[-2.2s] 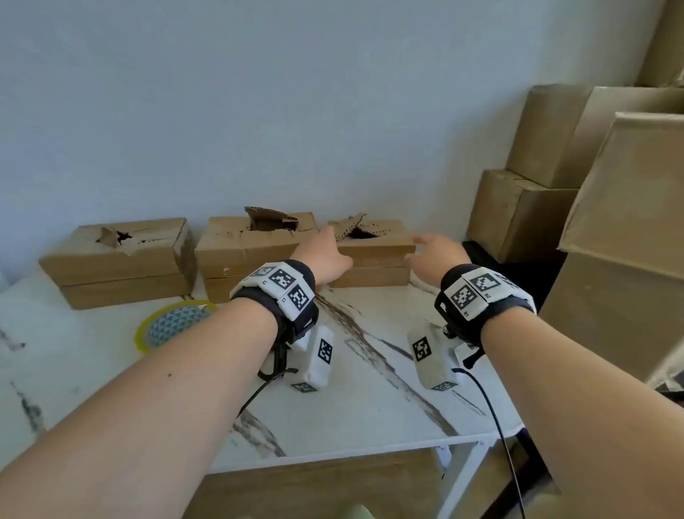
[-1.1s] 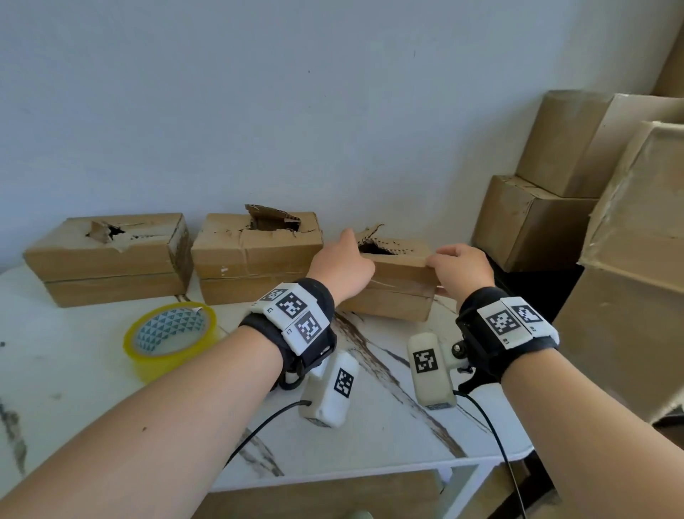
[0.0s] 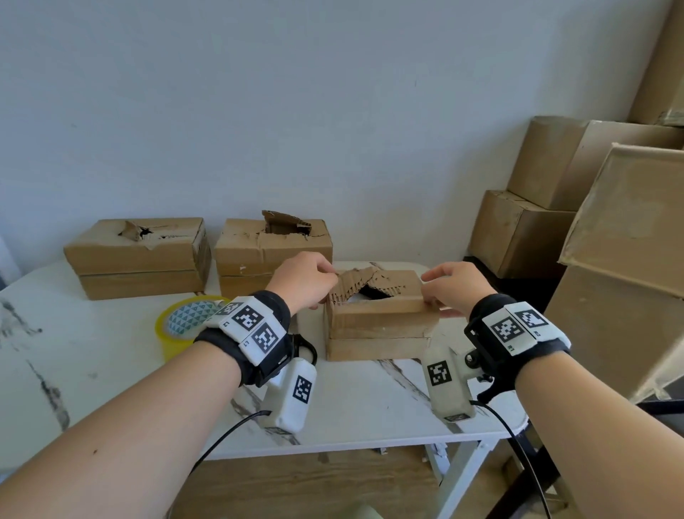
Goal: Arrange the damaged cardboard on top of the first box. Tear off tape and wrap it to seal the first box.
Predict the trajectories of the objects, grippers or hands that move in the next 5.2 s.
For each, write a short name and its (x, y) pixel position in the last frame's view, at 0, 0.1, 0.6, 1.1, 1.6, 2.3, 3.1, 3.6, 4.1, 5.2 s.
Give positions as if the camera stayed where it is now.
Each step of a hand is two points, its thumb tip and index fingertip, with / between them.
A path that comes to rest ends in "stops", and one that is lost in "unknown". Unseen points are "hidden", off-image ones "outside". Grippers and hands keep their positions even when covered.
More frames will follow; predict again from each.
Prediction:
small cardboard box with perforated top: (379, 314) (380, 313) (365, 315) (357, 315) (377, 314) (381, 316) (386, 316) (321, 319) stops
yellow tape roll: (190, 325) (190, 325) (190, 325) (190, 325) (190, 325) (190, 325) (190, 325) (190, 325) (189, 334) (243, 270)
left hand: (330, 274)/(339, 271) (335, 274)/(339, 268) (336, 264)/(349, 259) (349, 303)/(346, 267) (349, 307)/(366, 271) (363, 288)/(369, 274) (370, 328)/(375, 275) (260, 286)/(254, 259) (224, 349)/(210, 339) (264, 240)/(263, 252)
right hand: (424, 295)/(418, 281) (424, 288)/(416, 280) (351, 260)/(354, 264) (362, 280)/(355, 268) (386, 293)/(385, 283) (386, 300)/(390, 293) (402, 289)/(404, 274) (291, 271)/(273, 270) (258, 304)/(233, 296) (278, 283)/(269, 243)

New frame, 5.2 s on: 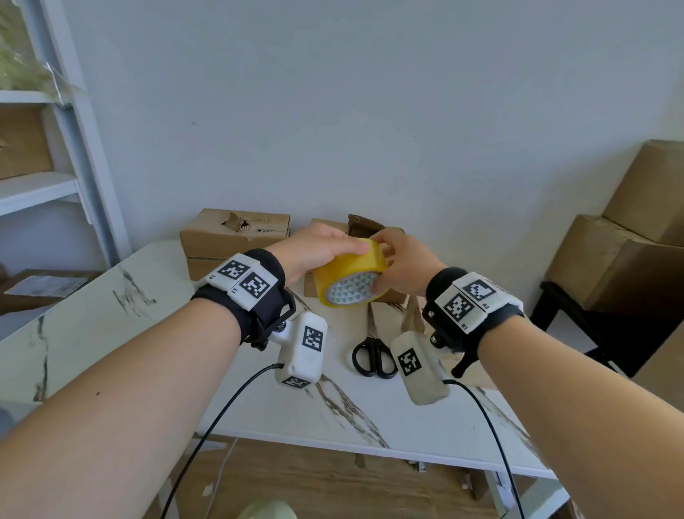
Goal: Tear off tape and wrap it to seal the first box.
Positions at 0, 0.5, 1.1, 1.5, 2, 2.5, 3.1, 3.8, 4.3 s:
yellow tape roll: (349, 272) (376, 260) (380, 264) (374, 265) (372, 265) (376, 265) (381, 266) (376, 254) (387, 252)
left hand: (369, 245)/(363, 256) (375, 231)/(376, 244) (373, 239)/(373, 251) (382, 241)/(378, 249) (383, 240)/(378, 249) (388, 241)/(383, 248) (374, 258)/(379, 256) (388, 244)/(383, 237) (395, 242)/(392, 236)
right hand: (373, 287)/(365, 248) (392, 284)/(383, 254) (401, 278)/(388, 247) (395, 265)/(381, 239) (391, 272)/(383, 238) (397, 271)/(388, 244) (407, 254)/(397, 232) (395, 230)/(398, 234) (404, 226)/(407, 230)

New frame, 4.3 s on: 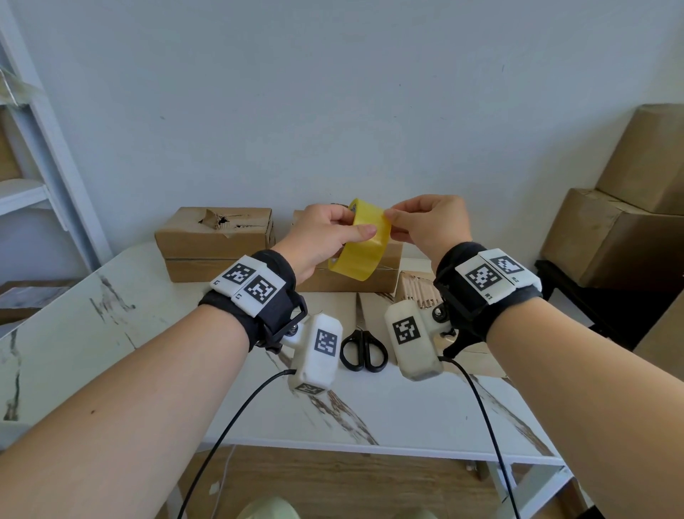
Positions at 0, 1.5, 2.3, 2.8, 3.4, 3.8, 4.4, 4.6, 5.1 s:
yellow tape roll: (360, 241) (359, 246) (356, 252) (346, 259) (345, 259) (346, 265) (359, 280) (360, 273) (368, 269)
left hand: (375, 229)/(371, 223) (380, 256)/(363, 245) (372, 261)/(359, 251) (367, 260)/(352, 255) (370, 245)/(353, 243) (374, 250)/(356, 253) (379, 238)/(368, 252) (377, 234)/(366, 247) (416, 236)/(381, 242)
right hand: (384, 212)/(387, 216) (403, 240)/(397, 240) (385, 248)/(392, 253) (375, 251)/(378, 253) (379, 234)/(393, 217) (373, 231)/(382, 235) (396, 246)/(403, 250) (409, 246)/(419, 246) (451, 245)/(463, 248)

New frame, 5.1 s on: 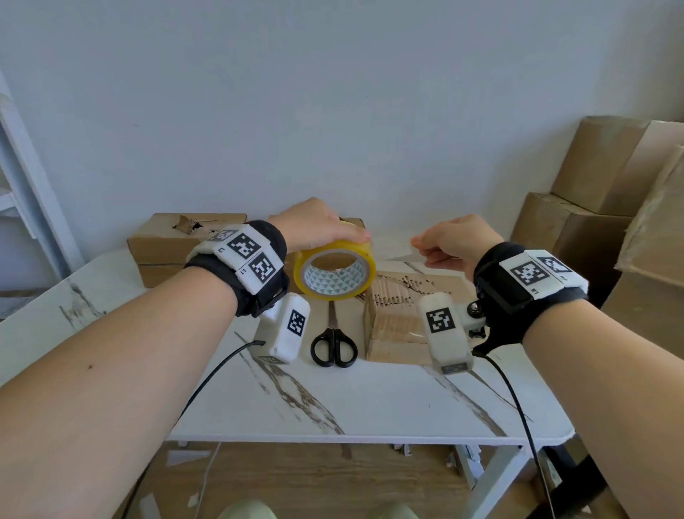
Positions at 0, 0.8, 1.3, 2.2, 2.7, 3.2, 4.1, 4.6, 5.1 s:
small cardboard box with perforated top: (417, 318) (417, 318) (417, 318) (417, 318) (417, 318) (416, 315) (406, 315) (412, 317) (400, 322)
yellow tape roll: (335, 269) (329, 286) (322, 303) (326, 316) (330, 319) (334, 321) (330, 320) (326, 317) (324, 311)
left hand: (377, 236)/(346, 243) (365, 247)/(340, 267) (363, 277)/(328, 283) (377, 289)/(322, 283) (386, 283)/(328, 286) (390, 296)/(333, 290) (374, 292)/(332, 283) (365, 286)/(335, 289) (356, 280)/(337, 286)
right hand: (411, 244)/(421, 246) (447, 263)/(461, 264) (474, 285)/(486, 286) (477, 294)/(489, 298) (473, 302)/(485, 309) (472, 294)/(479, 314) (431, 280)/(434, 265) (415, 282)/(425, 263) (362, 332)/(358, 261)

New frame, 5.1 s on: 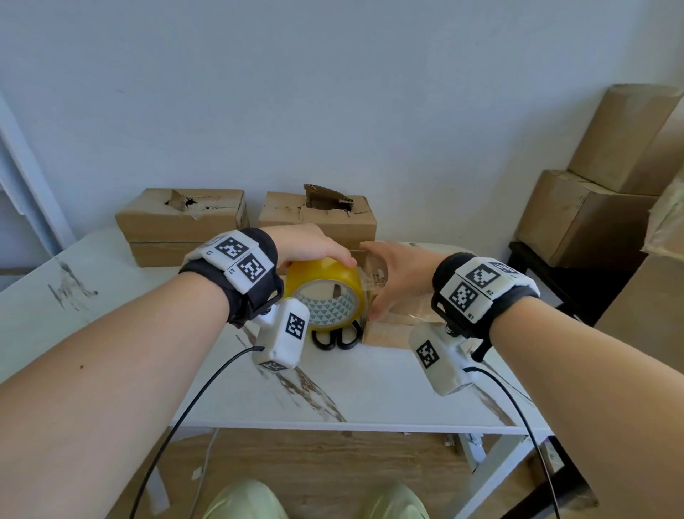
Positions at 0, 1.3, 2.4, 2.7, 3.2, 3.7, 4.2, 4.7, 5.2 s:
small cardboard box with perforated top: (404, 305) (432, 278) (452, 279) (453, 280) (437, 282) (416, 284) (432, 284) (438, 290) (436, 293)
yellow tape roll: (325, 293) (339, 209) (379, 263) (377, 262) (376, 239) (396, 212) (354, 237) (380, 230) (340, 253)
left hand: (360, 261)/(339, 267) (390, 188)/(351, 177) (427, 221)/(391, 237) (418, 231)/(393, 240) (405, 210)/(391, 217) (431, 175)/(412, 185) (395, 201)/(364, 216) (398, 195)/(394, 207) (384, 224)/(351, 235)
right hand: (366, 315)/(361, 241) (450, 261)/(429, 210) (476, 219)/(455, 211) (416, 240)/(427, 205) (422, 274)/(405, 203) (427, 283)/(410, 229) (465, 288)/(451, 221) (464, 310)/(450, 246) (472, 316)/(457, 254)

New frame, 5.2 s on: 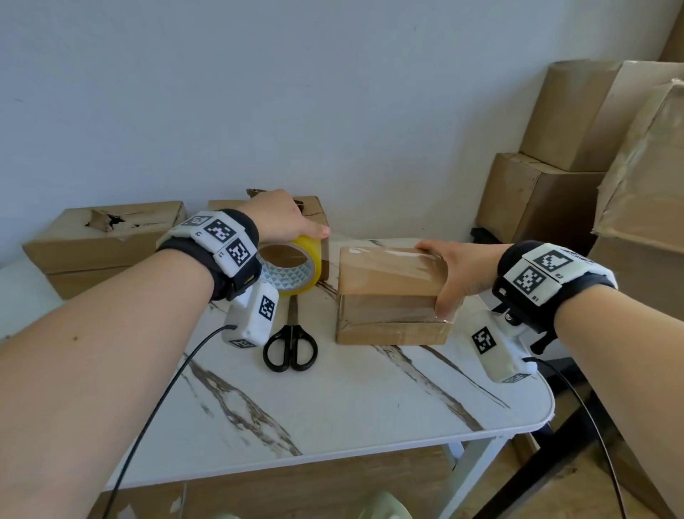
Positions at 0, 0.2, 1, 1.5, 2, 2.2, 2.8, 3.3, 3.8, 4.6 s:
small cardboard box with perforated top: (393, 295) (393, 293) (390, 291) (396, 290) (380, 293) (370, 272) (382, 280) (392, 285) (402, 280) (407, 284)
yellow tape roll: (287, 263) (289, 272) (302, 285) (300, 282) (292, 276) (289, 245) (336, 194) (360, 191) (319, 222) (324, 272)
left hand: (332, 227)/(298, 243) (331, 237)/(297, 250) (353, 254)/(299, 257) (328, 247)/(301, 257) (320, 242)/(298, 249) (317, 200)/(294, 210) (357, 134)/(332, 154) (391, 136)/(358, 156) (369, 179)/(330, 187) (378, 225)/(324, 245)
right hand: (432, 316)/(414, 250) (435, 315)/(414, 249) (380, 249)/(411, 241) (376, 250)/(393, 222) (349, 308)/(322, 236) (343, 274)/(328, 197) (386, 270)/(367, 205) (374, 266)/(362, 208) (397, 277)/(392, 202) (391, 217)/(395, 217)

